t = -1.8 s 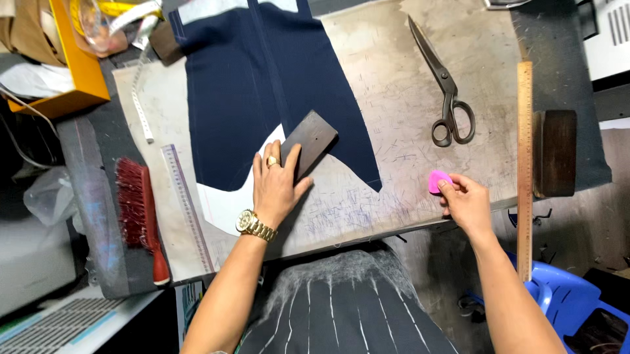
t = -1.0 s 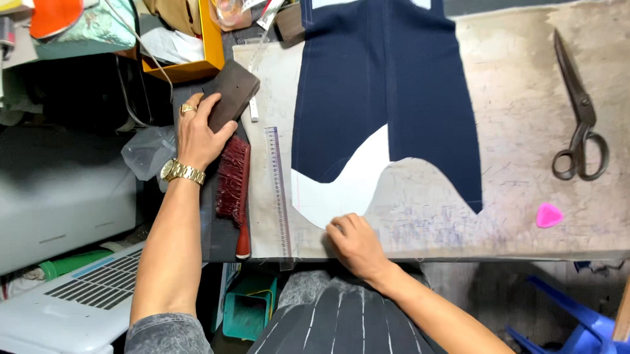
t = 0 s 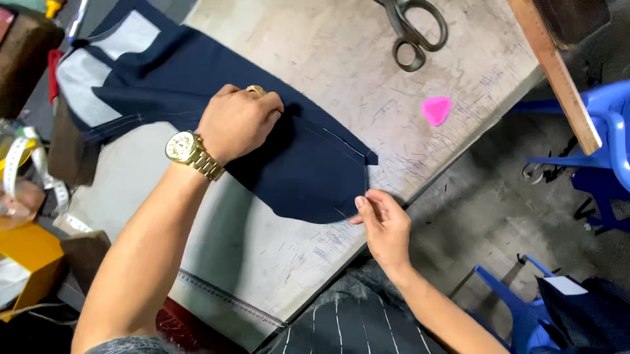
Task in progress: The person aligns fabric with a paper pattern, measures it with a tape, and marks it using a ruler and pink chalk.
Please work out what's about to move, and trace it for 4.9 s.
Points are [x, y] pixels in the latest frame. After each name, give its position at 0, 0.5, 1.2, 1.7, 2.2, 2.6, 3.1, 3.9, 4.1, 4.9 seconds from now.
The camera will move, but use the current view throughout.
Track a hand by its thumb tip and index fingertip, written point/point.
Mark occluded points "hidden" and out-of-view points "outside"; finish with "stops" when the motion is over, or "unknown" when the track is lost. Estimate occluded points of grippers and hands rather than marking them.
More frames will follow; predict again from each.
navy fabric garment piece with white lining: [217, 113] [227, 99] [223, 98] [232, 102] [235, 110] stops
pink tailor's chalk: [436, 109] [436, 109] [436, 109] [436, 109] [436, 109] [436, 109] [436, 109] [437, 110] [438, 112] [372, 191]
clear straight ruler: [226, 298] [226, 298] [226, 298] [226, 298] [226, 298] [226, 298] [226, 298] [213, 291] [216, 290] [336, 154]
left hand: [275, 117]/[273, 116] [291, 103]/[291, 98] [297, 106]/[302, 87] [317, 153]/[324, 141] [325, 148]/[333, 134] [310, 142]/[318, 127] [336, 151]/[341, 132] [235, 292]/[217, 305] [234, 297]/[227, 308] [341, 172]/[337, 166]
right hand: [361, 201]/[363, 198] [372, 192]/[373, 194] [373, 185]/[380, 188] [372, 182]/[380, 186] [375, 188]/[377, 185] [374, 184]/[376, 183] [377, 183]/[378, 181] [441, 120]/[452, 102] [436, 121]/[445, 94] [372, 187]/[374, 192]

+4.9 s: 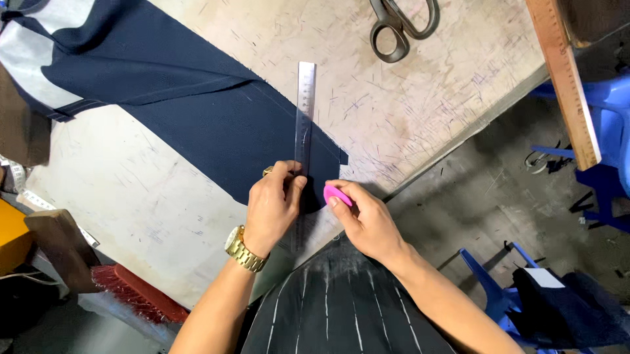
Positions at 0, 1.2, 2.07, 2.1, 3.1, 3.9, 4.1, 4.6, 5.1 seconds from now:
pink tailor's chalk: [337, 196] [349, 147] [370, 168] [369, 164] [400, 110] stops
dark rectangular weight block: [596, 20] [596, 20] [596, 20] [596, 20] outside [383, 103] [462, 43] [478, 21] [478, 21]
clear straight ruler: [303, 152] [329, 154] [284, 158] [286, 161] [189, 249] [174, 259] [174, 259] [227, 268] [228, 266]
long wooden ruler: [563, 79] [563, 79] [563, 79] [563, 79] [563, 79] [563, 79] [509, 21] outside outside
left hand: [301, 177]/[299, 170] [328, 176]/[322, 164] [302, 173]/[292, 167] [302, 174]/[292, 168] [201, 260]/[188, 255] [232, 242]/[228, 237] [311, 198]/[299, 196] [237, 271]/[228, 280] [254, 271]/[250, 283]
right hand: [328, 199]/[332, 203] [348, 151]/[356, 139] [366, 178]/[370, 164] [366, 174]/[368, 160] outside [369, 120]/[395, 96] [432, 53]/[471, 28] [387, 141]/[396, 104] [387, 136]/[398, 112]

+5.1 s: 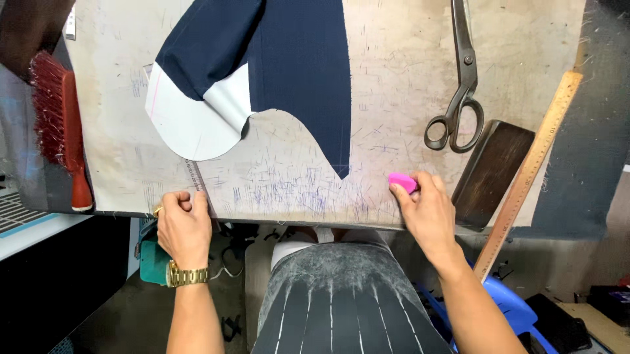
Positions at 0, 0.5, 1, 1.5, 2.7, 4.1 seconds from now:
pink tailor's chalk: [402, 182] [398, 177] [355, 150] [347, 136] [347, 194] [349, 154]
clear straight ruler: [191, 169] [168, 195] [324, 130] [332, 132] [333, 133] [121, 143]
left hand: [203, 192]/[189, 198] [208, 219]/[190, 217] [327, 181]/[323, 169] [328, 180]/[326, 170] [328, 183]/[325, 173] outside
right hand: [391, 187]/[409, 179] [389, 179]/[397, 178] [351, 153]/[354, 149] [348, 137]/[352, 131] [345, 196]/[347, 191] [335, 163]/[336, 172]

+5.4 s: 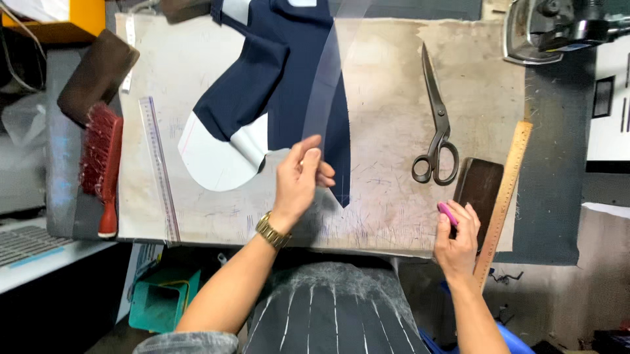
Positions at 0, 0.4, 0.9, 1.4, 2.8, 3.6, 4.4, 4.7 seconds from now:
pink tailor's chalk: [447, 213] [466, 203] [411, 168] [394, 156] [360, 222] stops
translucent curved ruler: [323, 84] [318, 91] [276, 122] [282, 116] [288, 124] [289, 128] stops
left hand: [311, 147]/[317, 139] [343, 174]/[343, 169] [316, 178]/[313, 171] [320, 170]/[331, 174] [360, 221]/[359, 225] [358, 223]/[357, 221] stops
right hand: [442, 210]/[444, 205] [459, 203]/[458, 203] [408, 172]/[406, 170] [390, 161]/[388, 162] [307, 157]/[301, 147] [306, 157]/[298, 147] [307, 161]/[299, 150] [316, 178]/[304, 154]

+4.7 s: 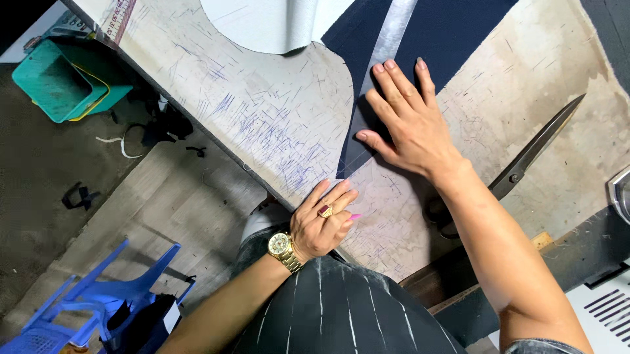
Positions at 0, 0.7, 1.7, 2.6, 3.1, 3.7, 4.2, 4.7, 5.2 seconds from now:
pink tailor's chalk: [355, 216] [354, 216] [352, 215] [354, 214] [355, 214] [337, 133] [341, 135] [335, 193] [359, 233]
translucent curved ruler: [384, 47] [382, 50] [377, 49] [381, 54] [385, 52] [396, 51] [393, 57] [390, 57] [405, 73]
left hand: [351, 222]/[349, 216] [350, 222]/[349, 214] [349, 219]/[348, 212] [350, 220]/[349, 212] [352, 218]/[350, 215] [335, 142]/[331, 120] [340, 141]/[339, 123] [335, 191]/[336, 178] [349, 232]/[353, 217]
right hand: [354, 133]/[368, 93] [353, 132]/[366, 95] [354, 129]/[367, 97] [355, 129]/[368, 102] [351, 151]/[369, 103] [353, 165]/[377, 110] [354, 166]/[375, 110] [351, 166]/[375, 111] [362, 241]/[365, 221]

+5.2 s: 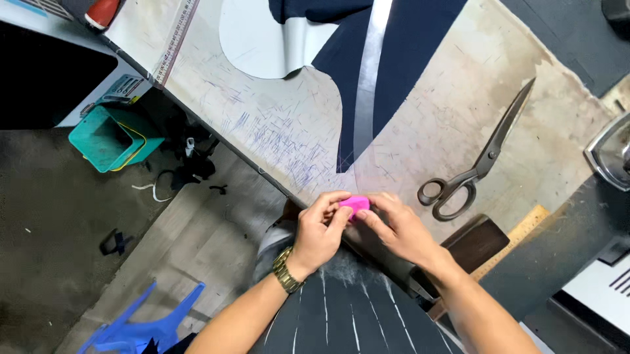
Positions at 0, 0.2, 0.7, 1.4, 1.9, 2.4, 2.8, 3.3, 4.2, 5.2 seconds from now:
navy fabric garment piece with white lining: [359, 49] [359, 49] [359, 49] outside [368, 9] outside stops
pink tailor's chalk: [354, 206] [389, 180] [391, 215] [396, 211] [396, 211] [396, 211] [396, 211] [396, 211] hidden hidden
translucent curved ruler: [368, 74] [374, 54] outside outside outside outside outside outside outside outside
left hand: [346, 206]/[348, 192] [348, 191]/[345, 178] [218, 112]/[217, 98] [226, 5]/outside [328, 1]/outside [293, 20]/outside [278, 31]/[290, 1] [182, 64]/[193, 52] [202, 42]/[214, 23] outside
right hand: [358, 212]/[359, 198] [389, 186]/[386, 189] [398, 209]/[395, 204] [395, 51]/[406, 36] [389, 51]/[410, 39] [372, 137]/[378, 129] [361, 103]/[368, 89] [354, 179]/[361, 169] [391, 153]/[400, 142] outside

